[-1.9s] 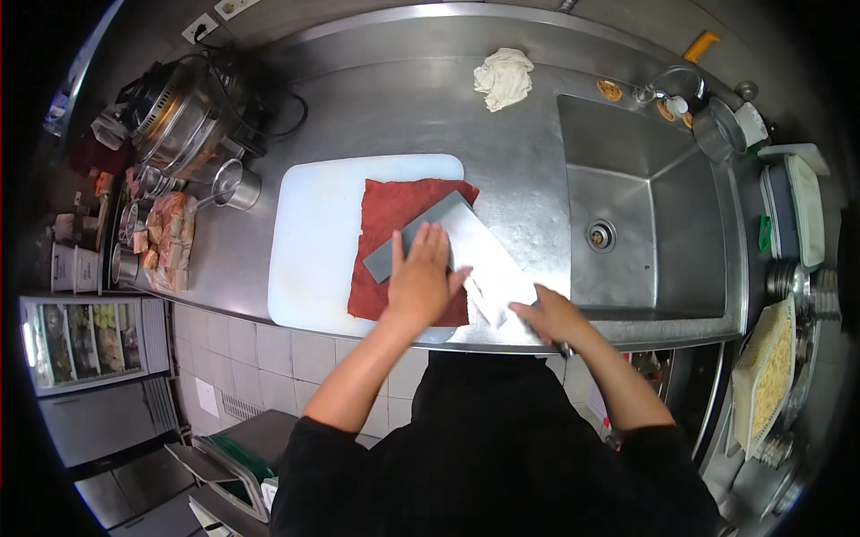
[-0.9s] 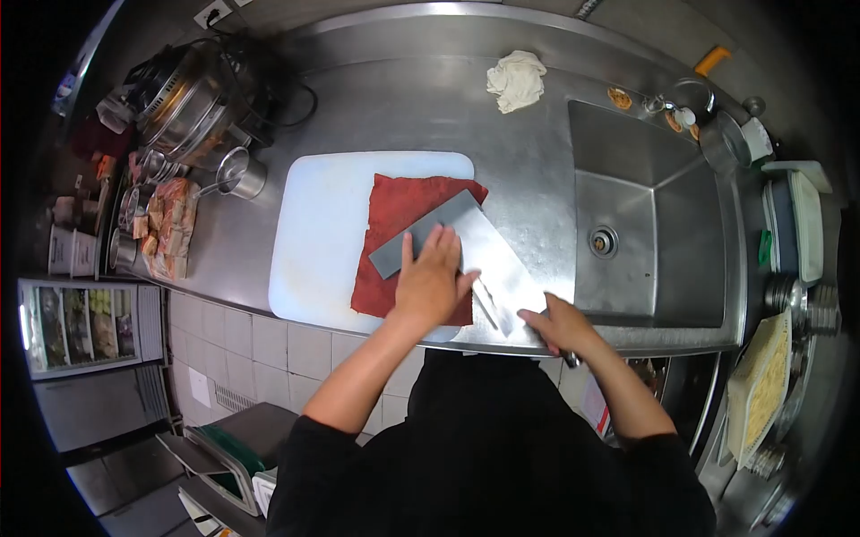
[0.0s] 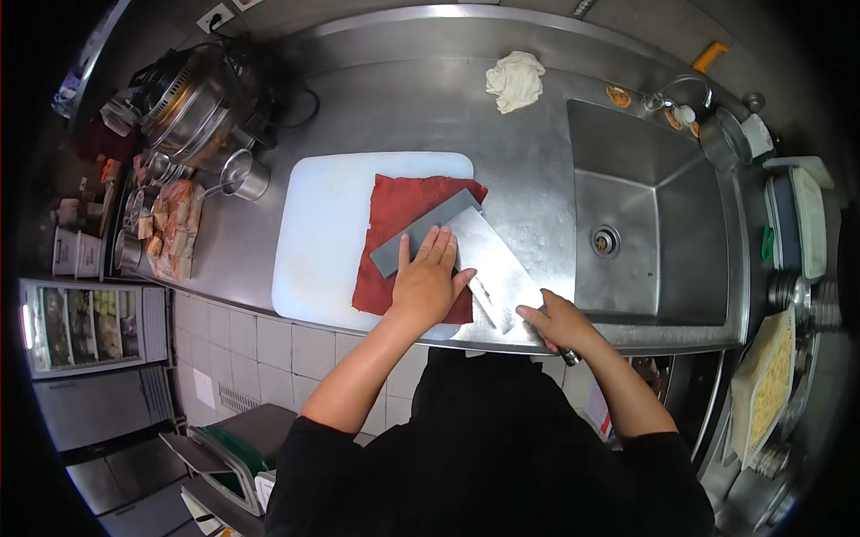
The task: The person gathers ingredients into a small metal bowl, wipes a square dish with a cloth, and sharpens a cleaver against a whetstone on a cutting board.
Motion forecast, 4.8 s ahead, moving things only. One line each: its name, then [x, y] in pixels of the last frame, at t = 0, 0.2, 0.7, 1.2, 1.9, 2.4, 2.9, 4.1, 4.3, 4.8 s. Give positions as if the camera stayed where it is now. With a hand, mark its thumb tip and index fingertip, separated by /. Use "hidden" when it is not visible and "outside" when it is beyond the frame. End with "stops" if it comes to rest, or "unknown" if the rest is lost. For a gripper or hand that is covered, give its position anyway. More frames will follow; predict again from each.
steel cleaver: [494, 274] [465, 203] [462, 192] [456, 182] [480, 252] [479, 249] [479, 243] [464, 194] [476, 242] [472, 227]
left hand: [467, 263]/[447, 231] [438, 178]/[419, 161] [439, 174]/[419, 156] [435, 159]/[414, 141] [458, 249]/[434, 215] [456, 243]/[431, 209] [454, 236]/[428, 201] [440, 169]/[418, 144] [452, 234]/[429, 198] [448, 209]/[424, 179]
right hand: [518, 311]/[529, 306] [480, 230]/[497, 235] [475, 208]/[492, 220] [471, 204]/[488, 213] [496, 287]/[508, 283] [494, 282]/[504, 278] [493, 277]/[502, 274] [471, 211]/[487, 223] [489, 276]/[500, 274] [480, 251]/[490, 248]

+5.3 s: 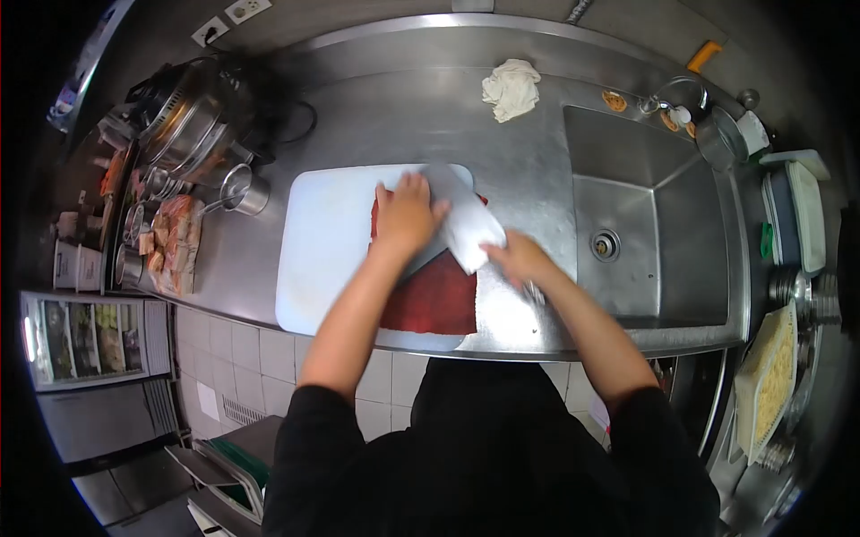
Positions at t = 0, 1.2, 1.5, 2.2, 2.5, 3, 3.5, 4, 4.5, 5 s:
steel cleaver: [470, 224] [481, 242] [467, 206] [499, 280] [480, 229] [489, 254] [496, 282] [501, 271] [489, 252] [471, 211]
left hand: [446, 205]/[422, 179] [454, 225]/[433, 192] [444, 189]/[421, 164] [472, 269]/[449, 231] [455, 213]/[433, 187] [461, 243]/[437, 214] [471, 273]/[446, 241] [476, 266]/[453, 232] [464, 234]/[442, 205] [451, 194]/[430, 173]
right hand: [480, 248]/[491, 252] [491, 269]/[505, 267] [477, 225]/[494, 235] [523, 315]/[526, 314] [497, 254]/[510, 260] [505, 280]/[512, 280] [519, 314]/[521, 311] [518, 304]/[523, 300] [503, 280]/[513, 274] [486, 237]/[500, 245]

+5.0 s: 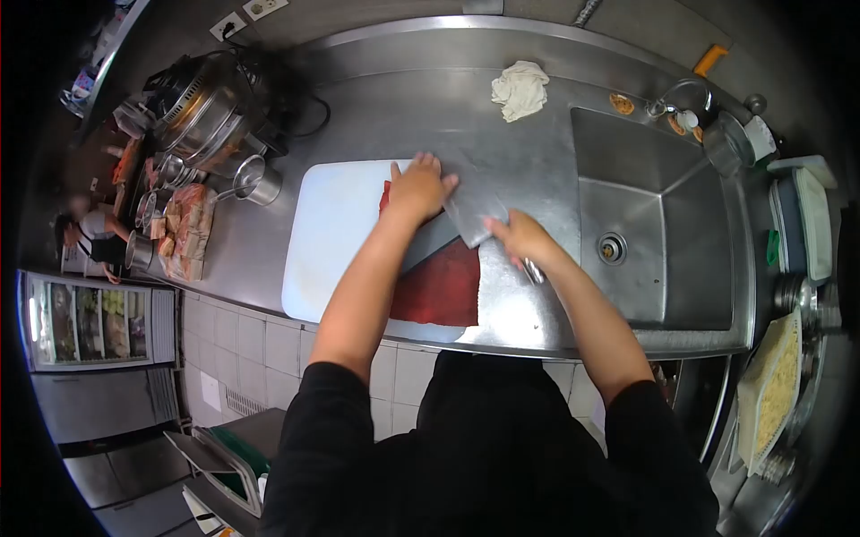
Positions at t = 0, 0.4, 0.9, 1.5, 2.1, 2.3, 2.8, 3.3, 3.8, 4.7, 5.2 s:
steel cleaver: [476, 205] [493, 246] [486, 226] [468, 187] [486, 247] [473, 203] [471, 187] [468, 181] stops
left hand: [457, 188]/[437, 168] [469, 232]/[449, 202] [461, 201]/[443, 177] [448, 165]/[429, 146] [463, 234]/[442, 202] [451, 176]/[431, 155] [449, 164]/[433, 146] [450, 165]/[432, 145] [451, 164]/[434, 145] [446, 162]/[429, 147] [443, 158]/[430, 142]
right hand: [489, 230]/[503, 240] [506, 275]/[518, 266] [498, 246]/[513, 253] [479, 205]/[495, 216] [496, 276]/[501, 269] [477, 219]/[494, 230] [476, 202]/[498, 214] [474, 196]/[494, 211] [475, 201]/[496, 211] [471, 196]/[487, 208] [470, 198]/[488, 211]

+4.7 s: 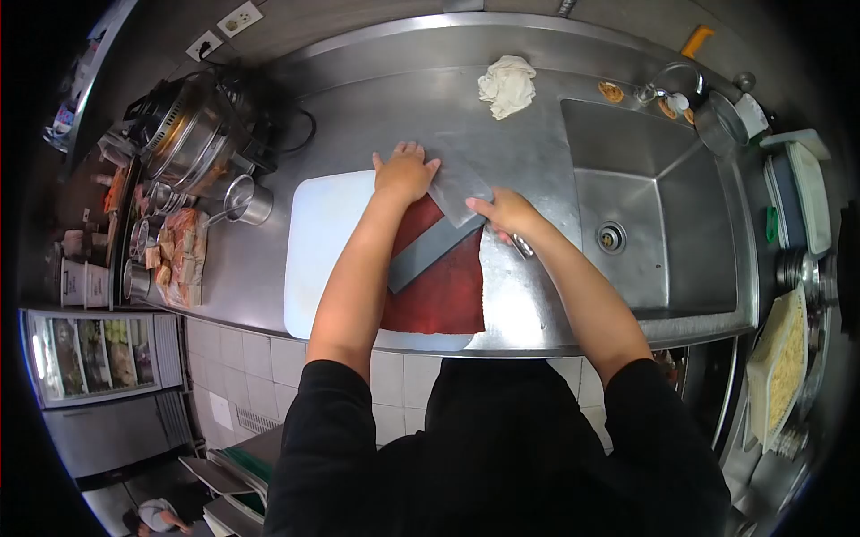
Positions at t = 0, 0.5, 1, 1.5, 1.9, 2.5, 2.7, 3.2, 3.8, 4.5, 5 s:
steel cleaver: [460, 187] [459, 185] [463, 189] [466, 191] [464, 198] [477, 226] [502, 276] [499, 257] [478, 211] [510, 277] [505, 263]
left hand: [439, 168]/[420, 153] [435, 163]/[420, 148] [440, 167]/[424, 153] [438, 169]/[424, 151] [437, 176]/[421, 155] [449, 204]/[434, 183] [476, 270]/[458, 239] [468, 243]/[455, 216] [443, 198]/[436, 176] [469, 270]/[470, 239] [462, 256]/[466, 226]
right hand: [467, 201]/[484, 211] [467, 203]/[486, 214] [473, 207]/[489, 219] [477, 214]/[492, 222] [472, 216]/[489, 225] [489, 247]/[500, 252] [519, 311]/[528, 304] [514, 287]/[526, 282] [492, 241]/[512, 243] [530, 312]/[547, 303] [523, 298]/[542, 288]

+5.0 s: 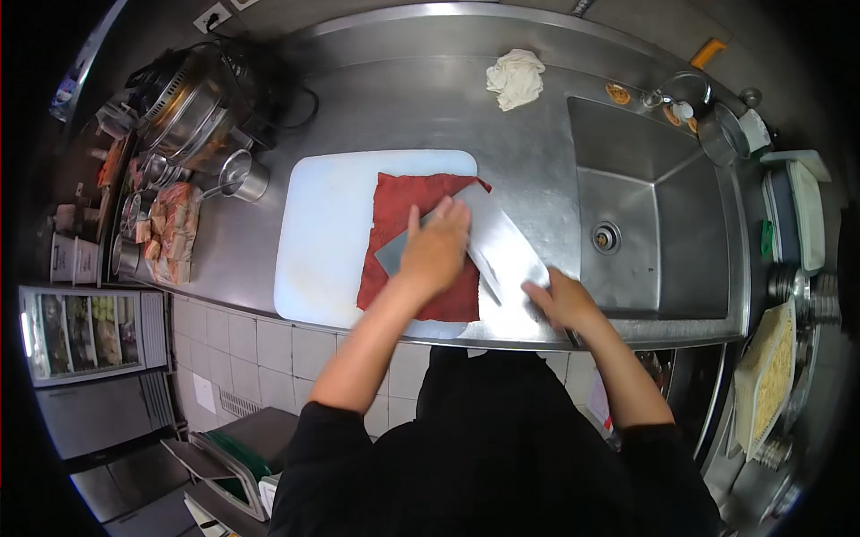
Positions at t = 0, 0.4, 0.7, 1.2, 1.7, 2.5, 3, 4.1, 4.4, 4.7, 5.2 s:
steel cleaver: [505, 252] [504, 261] [464, 177] [457, 169] [453, 162] [472, 186] [510, 256] [511, 249] [495, 210] [501, 234] [487, 201]
left hand: [462, 243]/[468, 213] [457, 242]/[460, 213] [427, 159]/[426, 138] [421, 151]/[419, 133] [417, 142]/[415, 123] [433, 165]/[431, 143] [467, 237]/[469, 208] [466, 241]/[469, 211] [455, 191]/[454, 171] [459, 212]/[458, 190] [447, 183]/[447, 163]
right hand: [522, 288]/[540, 281] [520, 290]/[537, 281] [479, 203]/[497, 208] [469, 193]/[491, 198] [464, 185]/[484, 192] [482, 212]/[499, 211] [526, 284]/[544, 277] [530, 285]/[546, 284] [512, 241]/[529, 243] [516, 265]/[530, 267] [497, 226]/[517, 231]

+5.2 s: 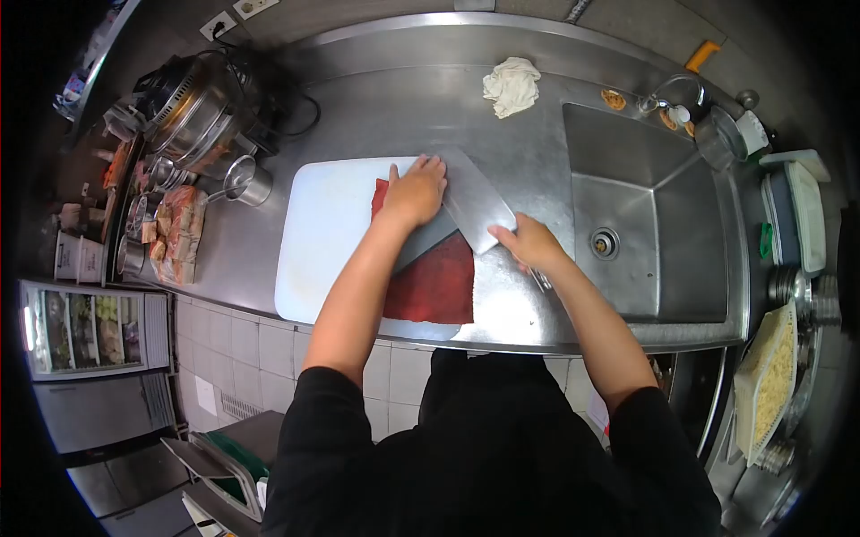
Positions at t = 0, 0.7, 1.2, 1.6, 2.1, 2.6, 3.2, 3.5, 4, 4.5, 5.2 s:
steel cleaver: [480, 205] [484, 255] [477, 253] [470, 219] [476, 230] [477, 240] [476, 253] [465, 195] [468, 198] [473, 214] [477, 242]
left hand: [441, 189]/[442, 169] [448, 241]/[449, 214] [438, 228]/[437, 203] [431, 199]/[431, 176] [436, 209]/[434, 186] [435, 221]/[437, 194] [439, 235]/[438, 211] [430, 171]/[427, 150] [431, 171]/[429, 152] [436, 189]/[434, 169] [440, 223]/[439, 201]
right hand: [489, 230]/[510, 235] [498, 288]/[514, 288] [489, 278]/[505, 272] [480, 246]/[497, 246] [485, 258]/[501, 250] [488, 269]/[500, 262] [487, 286]/[503, 281] [471, 216]/[491, 221] [472, 217]/[490, 219] [480, 241]/[495, 238] [488, 274]/[501, 271]

